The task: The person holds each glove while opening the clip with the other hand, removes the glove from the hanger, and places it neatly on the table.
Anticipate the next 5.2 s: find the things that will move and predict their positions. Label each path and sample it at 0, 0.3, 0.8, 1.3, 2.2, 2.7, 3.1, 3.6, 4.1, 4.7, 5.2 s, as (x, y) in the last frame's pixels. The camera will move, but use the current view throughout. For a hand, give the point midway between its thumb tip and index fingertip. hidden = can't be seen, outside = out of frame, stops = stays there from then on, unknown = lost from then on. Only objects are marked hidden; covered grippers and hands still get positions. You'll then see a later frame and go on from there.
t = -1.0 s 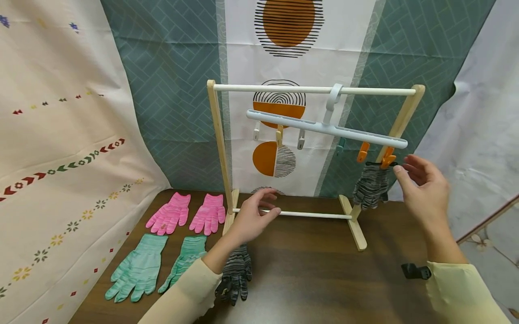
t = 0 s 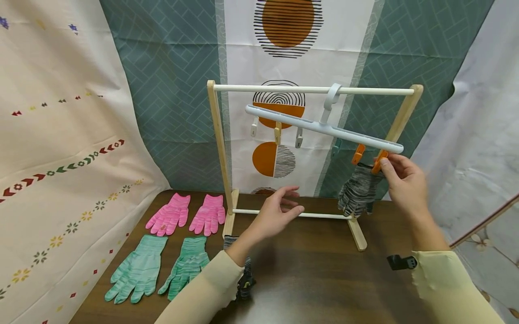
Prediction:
gray-black knit glove: (359, 190) (352, 192) (346, 195) (343, 200) (344, 204) (342, 206) (338, 208) (326, 211) (313, 215) (300, 223) (290, 232)
pale blue hanger with colored clips: (324, 129) (319, 128) (313, 128) (310, 129) (311, 129) (313, 129) (314, 129) (316, 129) (316, 128) (321, 129) (322, 128)
left hand: (299, 197) (310, 193) (329, 186) (340, 188) (340, 191) (340, 193) (334, 195) (323, 197) (308, 198) (292, 203) (282, 211)
right hand: (380, 157) (372, 159) (365, 161) (363, 162) (363, 162) (366, 161) (367, 160) (369, 160) (370, 160) (376, 157) (379, 157)

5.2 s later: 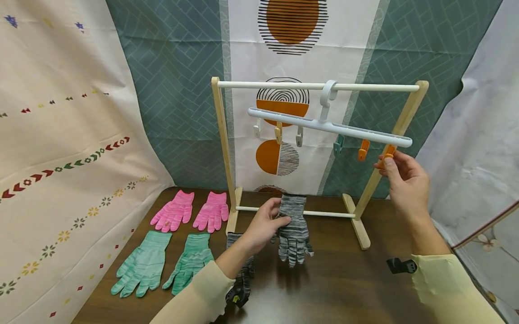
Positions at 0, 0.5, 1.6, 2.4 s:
gray-black knit glove: (294, 230) (286, 240) (284, 260) (284, 265)
left hand: (285, 209) (278, 219) (278, 240) (274, 243)
right hand: (384, 155) (386, 157) (382, 187) (371, 209)

